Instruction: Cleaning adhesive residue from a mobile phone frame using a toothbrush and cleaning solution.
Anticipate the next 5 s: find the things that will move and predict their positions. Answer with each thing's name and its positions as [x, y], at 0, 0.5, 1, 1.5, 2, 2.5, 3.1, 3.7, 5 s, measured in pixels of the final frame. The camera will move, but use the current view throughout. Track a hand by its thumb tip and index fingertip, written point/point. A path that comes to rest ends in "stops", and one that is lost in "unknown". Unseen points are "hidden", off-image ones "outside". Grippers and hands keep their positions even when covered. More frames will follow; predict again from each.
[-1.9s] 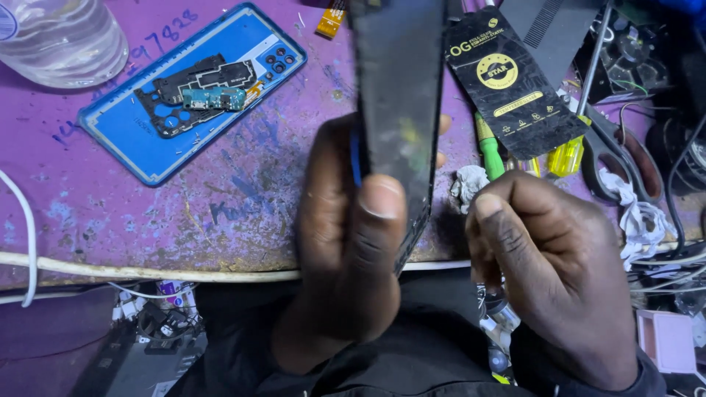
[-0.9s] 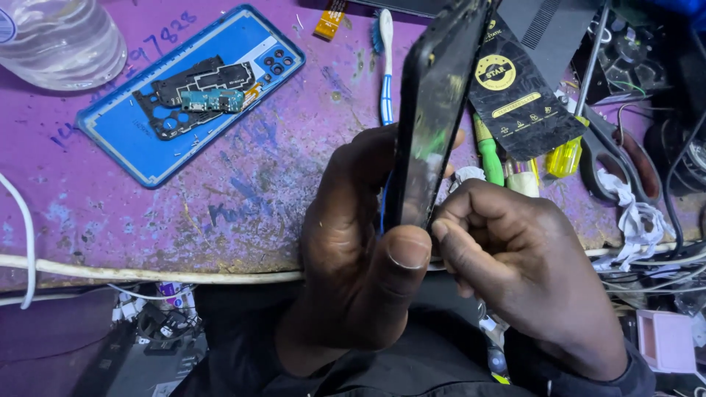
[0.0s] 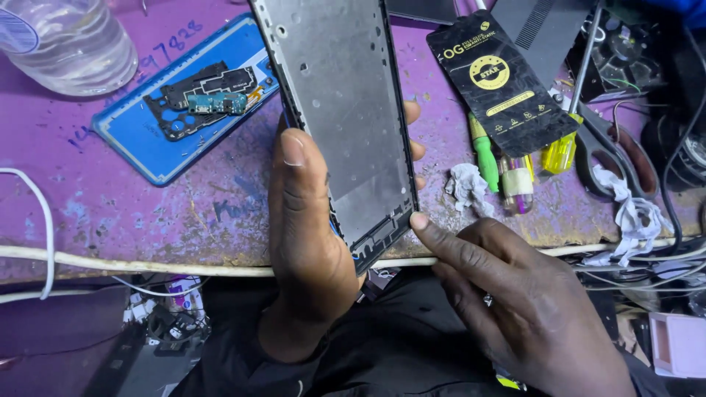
black and silver phone frame: [347, 110] [337, 110] [333, 115] [229, 95] [227, 112] [254, 102] [318, 101] [322, 110] [309, 99]
blue and white toothbrush: [368, 99] [368, 99] [368, 99] [368, 99] [377, 64] [441, 164] [457, 212] [458, 242] [525, 254]
left hand: [288, 141]/[386, 112] [284, 150]/[392, 119] [292, 160]/[385, 121] [163, 135]/[281, 67] [160, 139]/[284, 86] [187, 123]/[294, 68] [263, 119]/[345, 68] [271, 137]/[358, 93] [262, 143]/[353, 88]
right hand: [443, 276]/[419, 219] [419, 312]/[376, 262] [422, 307]/[375, 263] [479, 209]/[472, 146] [392, 101]/[389, 75] [485, 239]/[479, 171] [481, 272]/[469, 208] [481, 295]/[450, 244] [540, 294]/[521, 255]

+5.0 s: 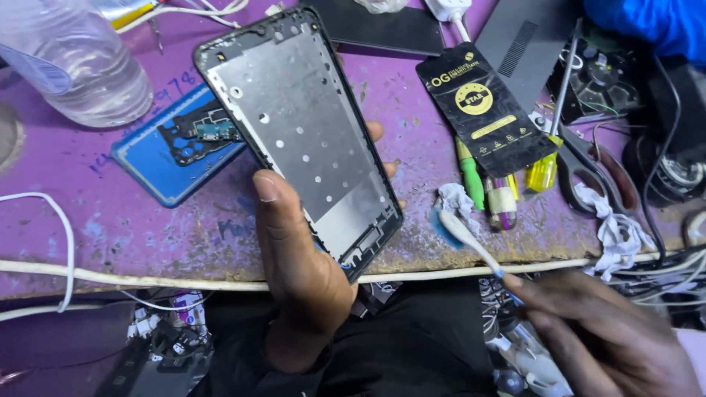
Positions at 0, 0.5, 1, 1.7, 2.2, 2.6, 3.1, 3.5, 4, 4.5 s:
black and silver phone frame: [306, 138] [303, 139] [293, 145] [315, 150] [354, 148] [356, 144] [337, 144] [338, 143] [323, 143] [321, 146]
blue and white toothbrush: [502, 275] [459, 277] [432, 311] [507, 284] [491, 239] [453, 254] [468, 241] [445, 261] [479, 237] [538, 243]
left hand: [263, 179]/[346, 125] [264, 183]/[348, 127] [255, 198]/[344, 137] [264, 210]/[365, 165] [304, 228]/[320, 208] [295, 209]/[319, 211] [281, 192]/[387, 165] [281, 191]/[386, 164] [257, 192]/[383, 135] [253, 186]/[375, 129]
right hand: [526, 312]/[508, 274] [481, 311]/[461, 264] [469, 332]/[435, 297] [529, 296]/[507, 265] [506, 248]/[497, 220] [471, 269]/[460, 247] [477, 259]/[469, 244] [464, 270]/[447, 248] [494, 249]/[480, 232] [557, 246]/[544, 236]

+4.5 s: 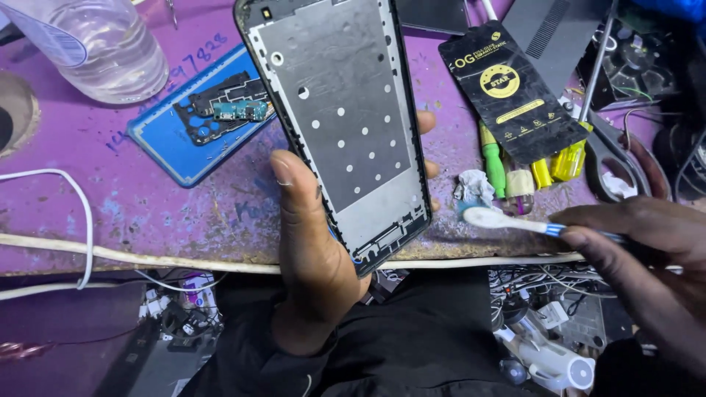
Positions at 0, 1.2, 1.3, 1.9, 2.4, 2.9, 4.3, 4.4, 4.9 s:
black and silver phone frame: [342, 121] [401, 136] [402, 135] [395, 133] [391, 132] [389, 125] [443, 125] [440, 124] [426, 149]
blue and white toothbrush: [557, 230] [545, 237] [545, 236] [548, 239] [551, 240] [623, 226] [498, 229] [512, 229] [597, 211]
left hand: [273, 161]/[397, 106] [329, 143]/[440, 116] [328, 143]/[441, 117] [316, 135]/[438, 113] [314, 126]/[438, 113] [330, 132]/[425, 101] [414, 207]/[423, 115] [412, 204]/[423, 115] [365, 149]/[454, 136]
right hand: [577, 234]/[562, 224] [557, 240]/[534, 226] [558, 240]/[536, 225] [560, 239]/[541, 225] [561, 241]/[544, 225] [548, 251]/[540, 220] [441, 231]/[444, 250] [448, 231]/[446, 247] [505, 220]/[517, 211]

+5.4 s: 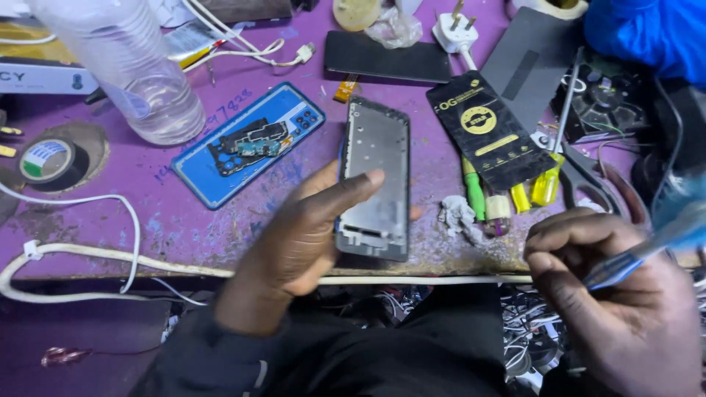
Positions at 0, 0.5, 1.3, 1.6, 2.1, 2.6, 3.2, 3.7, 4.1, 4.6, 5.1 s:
black and silver phone frame: [375, 179] [387, 166] stops
blue and white toothbrush: [618, 267] [571, 289] [551, 253] [597, 217] [595, 206] [477, 275] [441, 302] [434, 309] [440, 311] stops
clear plastic bottle: [124, 61] [124, 61] [124, 61] [115, 47] [114, 43] [244, 185] [282, 220] [286, 211] [289, 206] [292, 203] [294, 204]
left hand: [376, 175]/[400, 155] [394, 156]/[380, 145] [236, 105]/[216, 70] [190, 98]/outside [188, 84]/outside [235, 236]/[252, 127] [251, 257]/[294, 175] [259, 255]/[302, 165] [259, 247]/[303, 164] [272, 236]/[310, 163] [279, 218]/[312, 166]
right hand: [536, 259]/[537, 248] [522, 290]/[512, 272] [554, 286]/[551, 241] [588, 260]/[578, 218] [609, 255]/[592, 196] [496, 303]/[464, 240] [466, 338]/[423, 277] [460, 344]/[409, 288] [469, 338]/[407, 282] stops

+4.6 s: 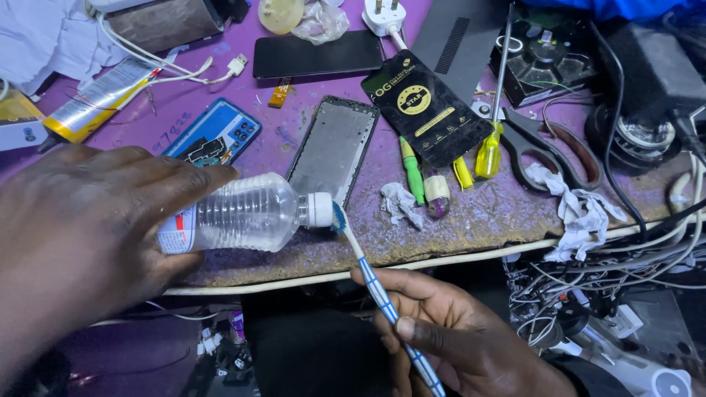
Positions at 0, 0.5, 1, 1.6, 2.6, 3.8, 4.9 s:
blue and white toothbrush: [383, 300] [381, 302] [380, 302] [380, 304] [421, 273] [394, 247] [341, 228]
clear plastic bottle: [218, 216] [218, 217] [216, 218] [214, 217] outside [42, 178] [42, 178]
left hand: [209, 249]/[230, 174] [209, 232]/[231, 177] [212, 232]/[226, 180] [220, 221]/[230, 176] [7, 163]/outside [252, 215]/[283, 165] [247, 211]/[282, 175]
right hand: [402, 328]/[356, 277] [399, 331]/[356, 278] [397, 331]/[354, 278] [400, 333]/[353, 281] [445, 297]/[412, 263] [434, 271]/[390, 238] [401, 257]/[352, 233]

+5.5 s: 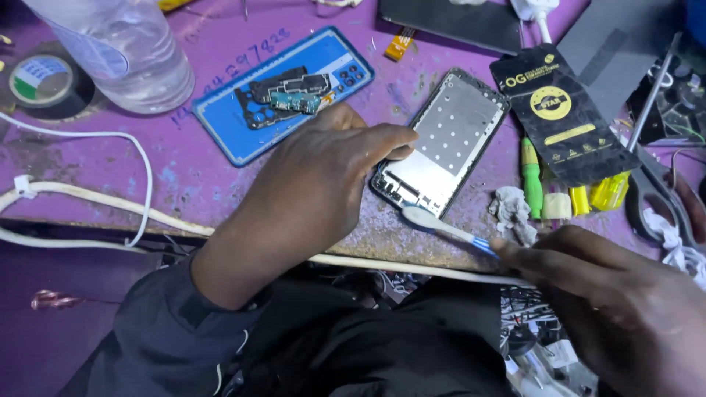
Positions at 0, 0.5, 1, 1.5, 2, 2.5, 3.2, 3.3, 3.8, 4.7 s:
blue and white toothbrush: [488, 247] [495, 248] [512, 257] [503, 256] [496, 246] [500, 252] [512, 254] [509, 249] [504, 246] [532, 240]
left hand: [362, 166]/[410, 136] [400, 198]/[410, 141] [399, 197]/[408, 143] [399, 199]/[409, 143] [399, 201]/[407, 145] [402, 199]/[407, 146] [402, 200]/[409, 147] [404, 200]/[411, 148] [403, 200]/[413, 151] [401, 201]/[415, 157]
right hand: [540, 280]/[495, 249] [555, 288]/[513, 246] [577, 286]/[528, 251] [555, 284]/[511, 254] [553, 276]/[502, 252] [561, 276]/[508, 246] [576, 281]/[517, 249] [575, 284]/[515, 248] [571, 274]/[511, 245] [578, 270]/[537, 244]

